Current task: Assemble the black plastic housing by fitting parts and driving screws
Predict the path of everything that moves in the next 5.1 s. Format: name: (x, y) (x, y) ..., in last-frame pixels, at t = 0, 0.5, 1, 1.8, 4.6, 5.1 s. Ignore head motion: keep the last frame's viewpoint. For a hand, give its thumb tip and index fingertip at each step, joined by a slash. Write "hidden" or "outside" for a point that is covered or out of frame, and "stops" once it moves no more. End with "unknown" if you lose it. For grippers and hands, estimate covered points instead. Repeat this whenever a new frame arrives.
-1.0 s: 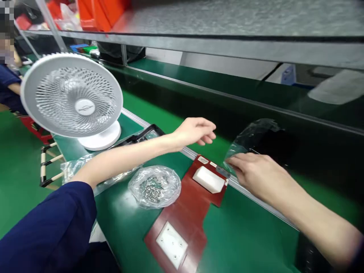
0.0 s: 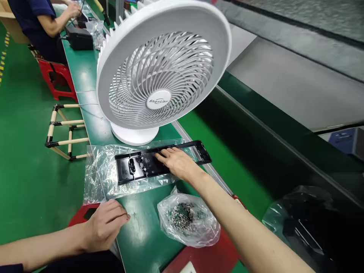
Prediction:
long black plastic housing: (162, 161) (178, 162) outside outside outside outside
left hand: (120, 219)/(130, 219) (119, 221)/(126, 221) (134, 187)/(136, 186) outside unknown
right hand: (167, 160)/(156, 155) (180, 159)/(175, 157) unknown

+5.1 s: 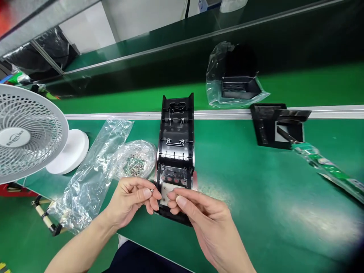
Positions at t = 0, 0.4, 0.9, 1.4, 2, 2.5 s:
small silver screw: (152, 190) (166, 205) (161, 200) (163, 204) (153, 179) hidden
small silver screw: (175, 196) (196, 220) (201, 207) (181, 175) (180, 173) (188, 170)
left hand: (153, 191)/(156, 187) (167, 205)/(169, 204) (163, 201)/(166, 197) (163, 202)/(163, 205) (152, 183)/(152, 184) (158, 165)/(160, 171)
right hand: (176, 197)/(171, 189) (195, 218)/(192, 212) (202, 209)/(200, 204) (189, 173)/(184, 175) (183, 168)/(183, 174) (197, 181)/(197, 185)

